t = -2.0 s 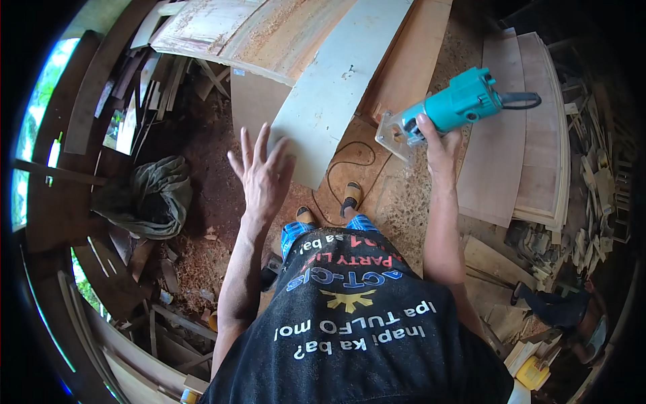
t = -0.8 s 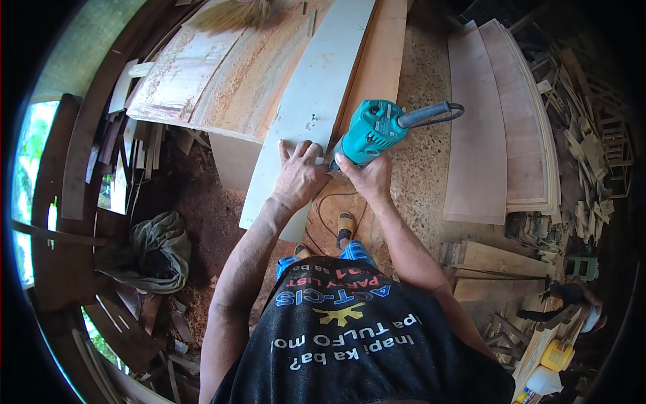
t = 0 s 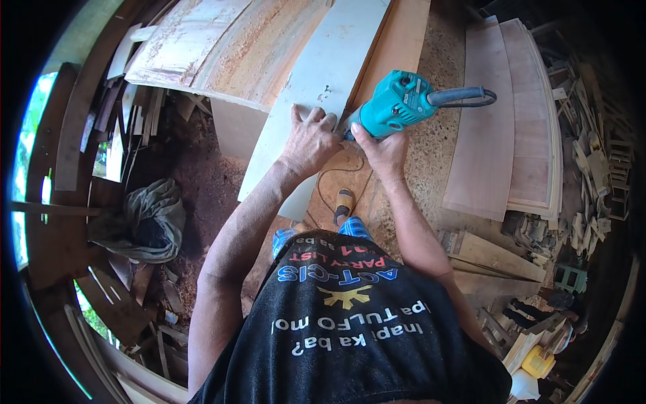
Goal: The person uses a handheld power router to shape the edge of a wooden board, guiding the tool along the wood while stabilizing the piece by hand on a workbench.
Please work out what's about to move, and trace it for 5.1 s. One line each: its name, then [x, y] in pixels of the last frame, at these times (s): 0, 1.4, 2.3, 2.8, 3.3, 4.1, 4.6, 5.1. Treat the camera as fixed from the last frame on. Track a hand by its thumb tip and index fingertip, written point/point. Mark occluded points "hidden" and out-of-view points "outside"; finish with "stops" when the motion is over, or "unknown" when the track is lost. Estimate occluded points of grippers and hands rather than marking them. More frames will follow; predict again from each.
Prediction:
teal handheld power router: [392, 107] [398, 87] [396, 70] [390, 63] [392, 62] [408, 43] [410, 45] [397, 76]
left hand: [337, 145]/[334, 137] [344, 128]/[339, 124] [344, 112]/[346, 108] [348, 106]/[349, 101] [349, 99]/[349, 93] [289, 171]/[279, 150] unknown
right hand: [353, 124]/[373, 110] [359, 104]/[385, 88] [359, 88]/[393, 74] [358, 81]/[393, 67] [363, 72]/[396, 60] [384, 48]/[391, 45] [385, 56]/[391, 49] [364, 93]/[383, 75]

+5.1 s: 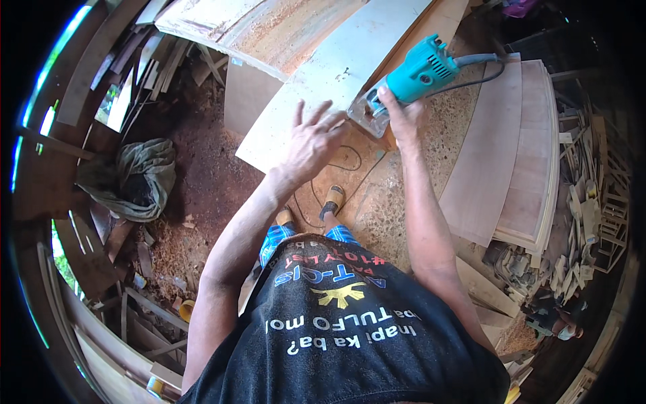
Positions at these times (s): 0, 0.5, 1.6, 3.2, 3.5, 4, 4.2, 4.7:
teal handheld power router: [414, 79] [389, 105] [408, 85] [415, 65] [399, 71] [394, 68] [398, 66] [403, 61]
left hand: [341, 139]/[344, 126] [338, 140]/[343, 136] [350, 117]/[353, 119] [359, 98]/[361, 98] [356, 115]/[364, 97] [358, 123]/[361, 95] [361, 120]/[364, 91] [362, 116]/[368, 88]
right hand: [380, 87]/[401, 77] [356, 116]/[375, 106] [373, 95]/[400, 87] [381, 75]/[409, 70] [373, 81]/[401, 78] [370, 80]/[401, 72] [372, 77]/[402, 71] [376, 71]/[405, 69]

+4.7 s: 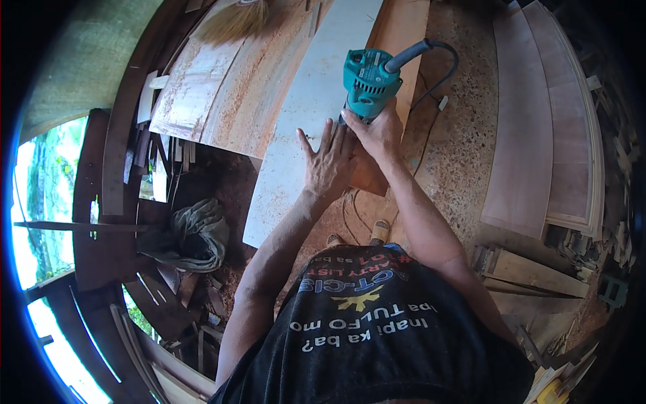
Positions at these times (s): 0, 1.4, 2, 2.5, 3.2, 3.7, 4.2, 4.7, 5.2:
teal handheld power router: [369, 85] [377, 62] [382, 59] [391, 51] [390, 55] [393, 56] [387, 53] hidden hidden
left hand: [353, 157]/[349, 126] [360, 135]/[355, 107] [356, 138]/[360, 116] [324, 195]/[326, 189] [342, 126]/[349, 112] [359, 129]/[362, 106] [359, 126]/[359, 104] [360, 120]/[361, 99] unknown
right hand: [344, 111]/[378, 91] [350, 88]/[384, 71] [353, 83]/[389, 65] [362, 74]/[378, 58] [359, 80]/[391, 65] stops

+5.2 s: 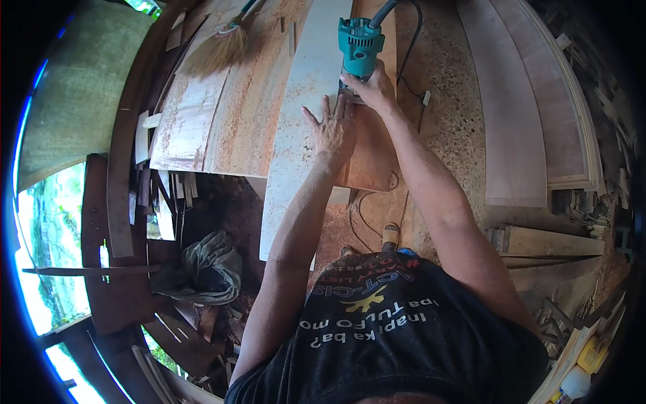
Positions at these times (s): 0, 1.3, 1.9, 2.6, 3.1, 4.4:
teal handheld power router: hidden [354, 40] [366, 33] [355, 44] [355, 39] [356, 27]

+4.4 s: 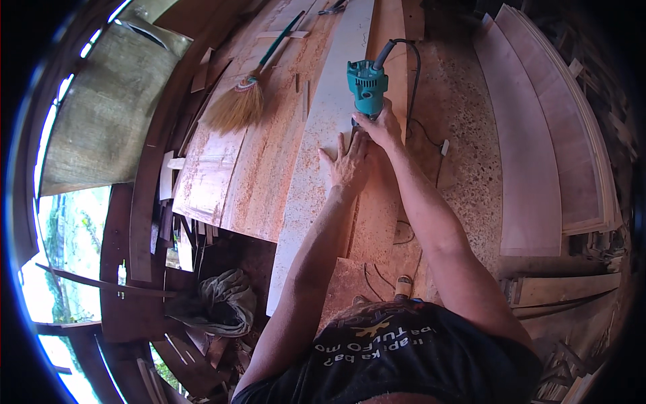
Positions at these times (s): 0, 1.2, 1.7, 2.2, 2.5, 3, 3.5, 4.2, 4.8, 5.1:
teal handheld power router: [367, 89] [369, 78] [370, 72] [369, 69] [372, 67] [369, 63] [374, 60] [374, 59] [379, 55] [375, 51]
left hand: [366, 156]/[363, 134] [368, 142]/[365, 123] [369, 135]/[366, 118] [368, 132]/[365, 114] [370, 131]/[367, 111] [367, 128]/[365, 109] [373, 121]/[371, 105] [370, 118]/[369, 101] [401, 134]/[386, 117] [397, 182]/[375, 163]
right hand: [354, 114]/[378, 94] [355, 102]/[378, 86] [356, 96]/[377, 82] [356, 94]/[377, 80] [359, 93]/[376, 84] [356, 91]/[375, 77] [362, 83]/[378, 71] [362, 83]/[377, 72] [365, 76]/[380, 66] [360, 75]/[373, 64]

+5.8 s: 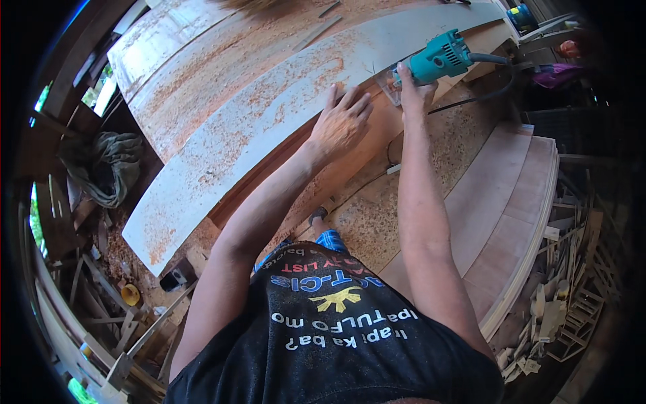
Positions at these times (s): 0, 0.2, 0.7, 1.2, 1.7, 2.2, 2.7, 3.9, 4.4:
teal handheld power router: [434, 62] [432, 62] [442, 63] [437, 61] [442, 61] [445, 60] [443, 56] [445, 52] [446, 49]
left hand: [366, 124]/[368, 103] [375, 111]/[378, 88] [389, 110]/[387, 83] stops
right hand: [398, 63]/[419, 68] [397, 63]/[419, 70] [407, 63]/[417, 61] [405, 62]/[427, 67] [408, 60]/[428, 67] [412, 58]/[429, 63] [414, 56]/[434, 62] [419, 54]/[437, 60] [421, 51]/[440, 58]

